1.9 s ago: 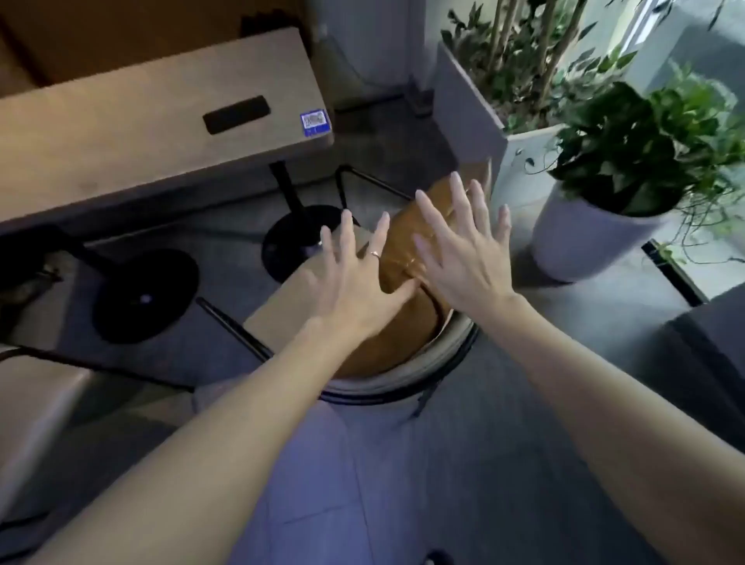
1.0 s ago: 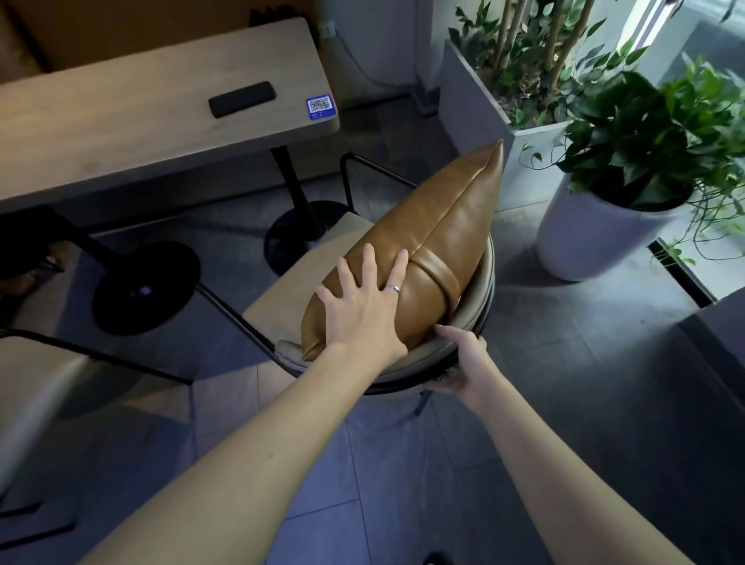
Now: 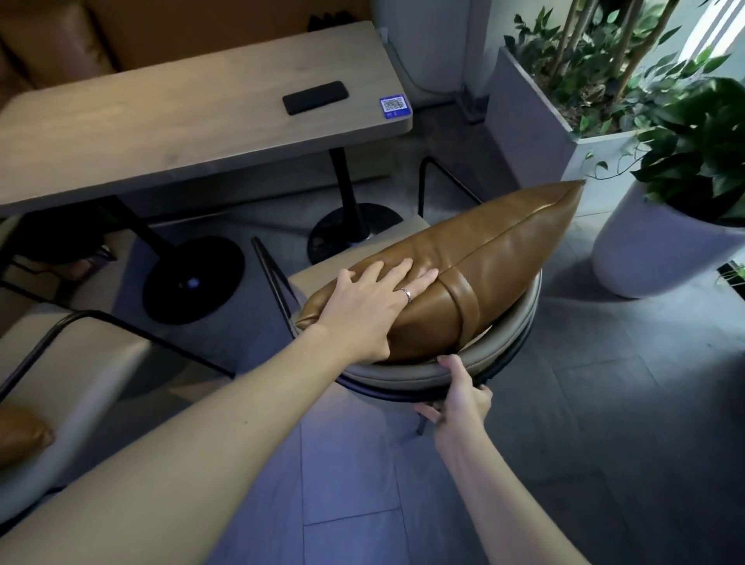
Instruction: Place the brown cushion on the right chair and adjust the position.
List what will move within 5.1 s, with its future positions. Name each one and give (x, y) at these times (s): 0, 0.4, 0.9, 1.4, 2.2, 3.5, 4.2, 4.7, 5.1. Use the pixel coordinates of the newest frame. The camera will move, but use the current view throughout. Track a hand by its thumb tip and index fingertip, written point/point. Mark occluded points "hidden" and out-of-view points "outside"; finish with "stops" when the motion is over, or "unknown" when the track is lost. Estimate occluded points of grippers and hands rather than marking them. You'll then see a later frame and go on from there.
brown leather cushion: (448, 273) (400, 256) (340, 229) (324, 224) (321, 228) (310, 236) (287, 235) stops
beige chair with black metal frame: (405, 320) (378, 304) (337, 281) (333, 284) (336, 282) (333, 288) (321, 290) stops
left hand: (387, 336)/(433, 262) (336, 308)/(377, 238) (317, 275)/(314, 198) (360, 254)/(328, 182) (369, 254)/(354, 187) (369, 290)/(367, 269) (404, 262)/(409, 235) (397, 266)/(409, 232) (393, 269)/(408, 232)
right hand: (432, 360)/(458, 374) (378, 331)/(411, 350) (308, 291)/(341, 315) (369, 270)/(410, 287) (379, 256)/(409, 266) (391, 259)/(429, 239) (410, 231)/(422, 226) (408, 232)/(418, 230) (411, 231)/(422, 234)

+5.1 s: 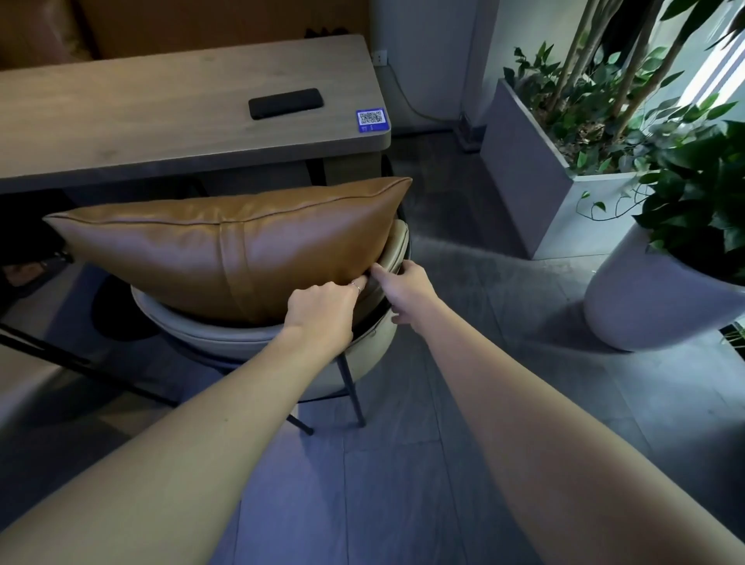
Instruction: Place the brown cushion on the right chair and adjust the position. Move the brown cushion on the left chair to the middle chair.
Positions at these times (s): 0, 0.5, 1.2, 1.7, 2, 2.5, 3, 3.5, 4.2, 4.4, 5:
brown leather cushion: (236, 254) (280, 253) outside stops
beige chair with black metal frame: (274, 326) (87, 351) stops
beige chair with black metal frame: (26, 373) (26, 373) (26, 373) (26, 373) (26, 373) (26, 373) (18, 422) (52, 423) (47, 414) (55, 418) (76, 418)
left hand: (341, 311)/(365, 266) (167, 238)/(165, 202) unknown
right hand: (371, 264)/(387, 268) (313, 229)/(348, 231) unknown

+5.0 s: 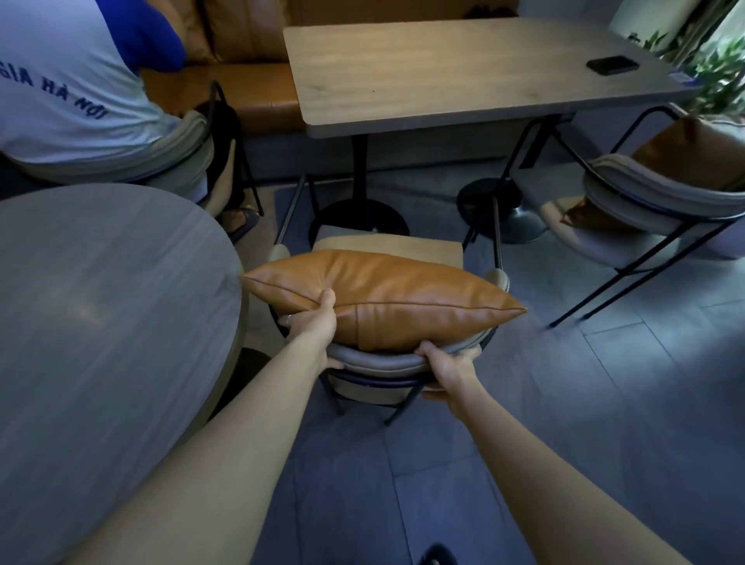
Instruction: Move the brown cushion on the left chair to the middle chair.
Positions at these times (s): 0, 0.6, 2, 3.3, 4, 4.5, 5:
tan-brown leather cushion: (384, 299) (423, 237) (439, 221) (455, 217) stops
beige chair with black metal frame: (387, 326) (407, 283) (421, 269) (434, 266) stops
left hand: (330, 287)/(291, 318) (385, 230)/(356, 254) (389, 218)/(354, 240) (403, 219)/(372, 242) (405, 227)/(355, 237) (397, 243)/(355, 240) (398, 254)/(343, 237)
right hand: (414, 349)/(465, 341) (459, 267)/(489, 260) (439, 262)/(462, 261) (452, 254)/(470, 252) (449, 252)/(468, 262) (446, 251)/(466, 262) (433, 254)/(469, 264)

